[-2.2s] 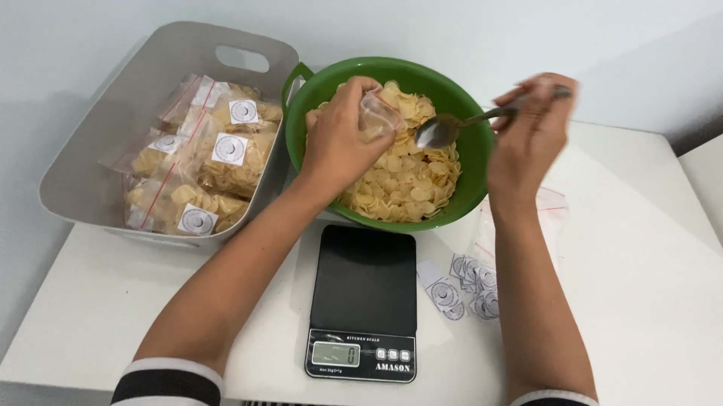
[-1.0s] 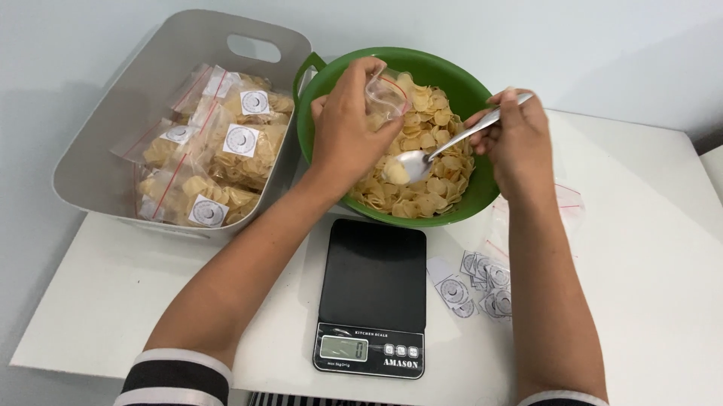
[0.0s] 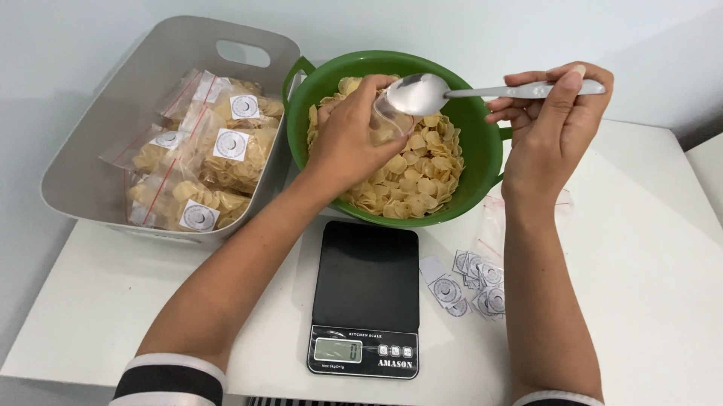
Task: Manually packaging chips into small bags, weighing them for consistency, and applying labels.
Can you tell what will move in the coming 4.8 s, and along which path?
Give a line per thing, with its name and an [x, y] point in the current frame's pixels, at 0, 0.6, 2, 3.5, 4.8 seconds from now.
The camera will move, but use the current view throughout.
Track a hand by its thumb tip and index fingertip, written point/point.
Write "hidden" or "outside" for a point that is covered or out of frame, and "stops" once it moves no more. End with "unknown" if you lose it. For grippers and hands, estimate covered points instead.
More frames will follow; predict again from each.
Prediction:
metal spoon: [474, 92] [427, 134] [457, 135] [505, 85] [421, 154]
small clear zip bag of chips: [390, 117] [379, 109] [375, 104] [382, 114] [368, 96]
left hand: [408, 140]/[393, 91] [399, 119]/[379, 80] [398, 113]/[372, 71] [405, 129]/[385, 77] [384, 115]/[362, 55]
right hand: [576, 77]/[556, 79] [469, 94]/[456, 106] [536, 81]/[518, 92] [603, 85]/[582, 85] [473, 104]/[460, 118]

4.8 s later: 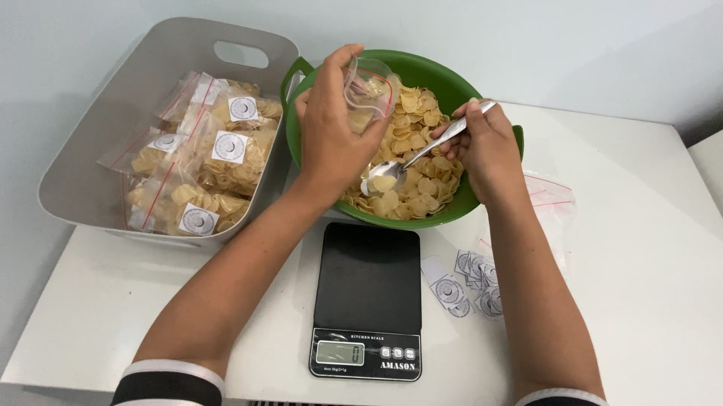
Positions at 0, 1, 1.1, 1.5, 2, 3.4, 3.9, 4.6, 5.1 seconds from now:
metal spoon: [421, 152] [477, 101] [474, 96] [440, 137] [421, 156] [502, 106] [487, 111] [418, 153] [434, 143]
small clear zip bag of chips: [368, 95] [396, 125] [393, 122] [377, 105] [373, 98] [398, 126] [374, 101] [372, 94] [370, 92]
left hand: [384, 113]/[361, 53] [407, 147]/[401, 79] [410, 142]/[391, 73] [390, 122]/[371, 62] [387, 117]/[364, 55] [403, 147]/[401, 80] [391, 111]/[362, 53] [386, 107]/[362, 50] [383, 109]/[358, 47]
right hand: [474, 101]/[460, 116] [586, 74]/[558, 81] [579, 80]/[556, 81] [492, 87]/[474, 99] [461, 105]/[454, 119] [609, 69]/[587, 84] [590, 77]/[564, 83] [458, 104]/[446, 124] [488, 95]/[471, 108]

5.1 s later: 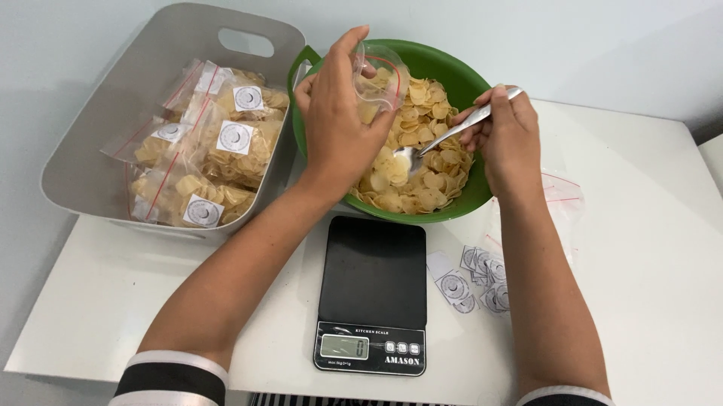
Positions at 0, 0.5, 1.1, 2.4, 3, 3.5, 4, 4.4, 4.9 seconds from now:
metal spoon: [443, 138] [496, 119] [491, 86] [423, 150] [431, 145] [509, 111] [482, 87] [461, 138] [432, 151]
small clear zip bag of chips: [378, 83] [392, 102] [401, 110] [379, 84] [372, 82] [395, 115] [398, 111] [380, 90] [380, 90]
left hand: [392, 101]/[367, 35] [396, 126]/[388, 55] [424, 128]/[401, 60] [398, 102]/[364, 32] [384, 104]/[355, 28] [397, 142]/[399, 69] [408, 138]/[395, 63] [388, 112]/[369, 39] [392, 109]/[368, 39]
right hand: [501, 88]/[482, 102] [578, 70]/[558, 85] [607, 74]/[573, 80] [458, 104]/[442, 124] [488, 93]/[472, 107] [610, 68]/[582, 84] [584, 71]/[553, 74] [501, 79]/[486, 92] [474, 109]/[457, 123]

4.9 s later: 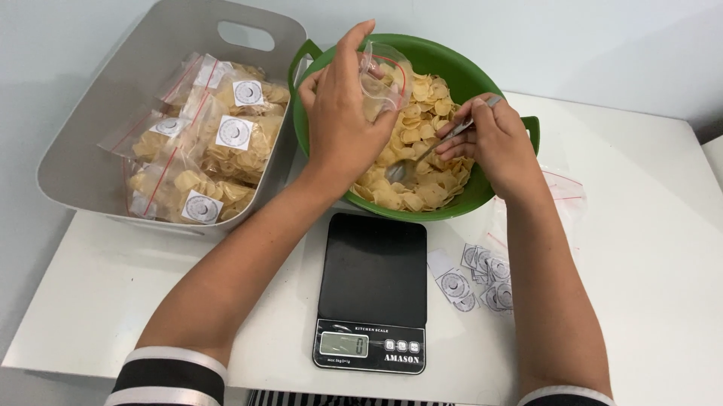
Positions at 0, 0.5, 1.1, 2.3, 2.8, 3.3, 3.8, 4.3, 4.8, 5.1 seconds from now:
metal spoon: [435, 147] [422, 146] [438, 137] [480, 98] [435, 140] [425, 143] [434, 139] [514, 100] [515, 73] [449, 108]
small clear zip bag of chips: [383, 83] [380, 78] [371, 72] [385, 82] [383, 78] [381, 78] [372, 73] [400, 102] [392, 92] [382, 76]
left hand: [395, 103]/[372, 31] [391, 99]/[365, 24] [381, 69]/[349, 15] [397, 104]/[365, 26] [395, 100]/[364, 23] [395, 94]/[361, 21] [388, 74]/[350, 15] [409, 125]/[396, 39] [417, 112]/[380, 30] [400, 96]/[362, 19]
right hand: [478, 104]/[460, 119] [457, 108]/[442, 125] [500, 89]/[480, 104] [564, 65]/[533, 75] [478, 93]/[456, 113] [462, 104]/[444, 123] [489, 101]/[471, 110] [608, 68]/[579, 76] [635, 64]/[595, 63] [497, 75]/[472, 91]

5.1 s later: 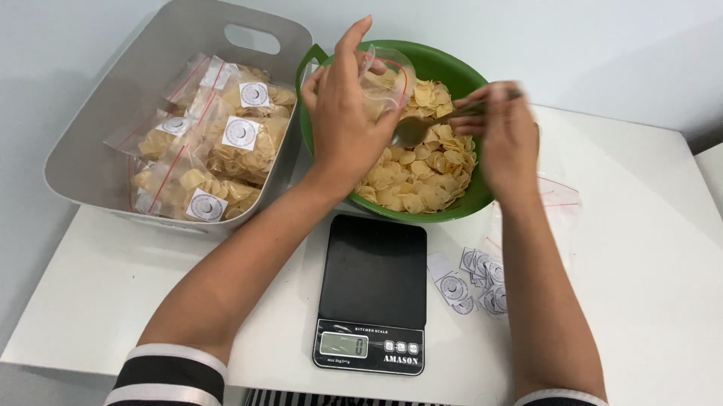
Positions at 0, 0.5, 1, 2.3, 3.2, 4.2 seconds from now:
metal spoon: [450, 116] [428, 145] [419, 146] [499, 87] [517, 222] [457, 315]
small clear zip bag of chips: [385, 83] [384, 82] [382, 82] [400, 113] [361, 210] [335, 278]
left hand: [402, 103]/[367, 27] [400, 97]/[364, 29] [396, 88]/[363, 28] [426, 128]/[398, 47] [404, 188]/[395, 111] [357, 295]/[284, 227]
right hand: [498, 85]/[473, 100] [473, 102]/[452, 122] [457, 107]/[441, 125] [609, 70]/[574, 79] [629, 271]/[611, 261] [479, 378]/[476, 362]

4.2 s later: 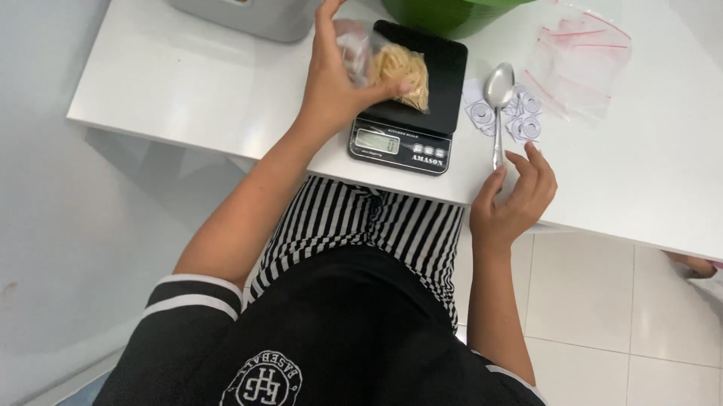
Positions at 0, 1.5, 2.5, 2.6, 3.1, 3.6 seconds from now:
metal spoon: [498, 115] [498, 115] [501, 106] [499, 111] [510, 115] [568, 1]
small clear zip bag of chips: [386, 70] [381, 76] [386, 68] [395, 60] [420, 49] [450, 42]
left hand: [408, 83]/[342, 1] [323, 108]/[305, 77] [361, 98]/[358, 95] [366, 87]/[370, 84] [408, 52]/[417, 43] [454, 49]/[456, 70]
right hand: [510, 170]/[510, 156] [489, 196]/[466, 202] [499, 161]/[501, 129] [496, 164]/[497, 131] [510, 157]/[514, 140] [519, 53]/[519, 55]

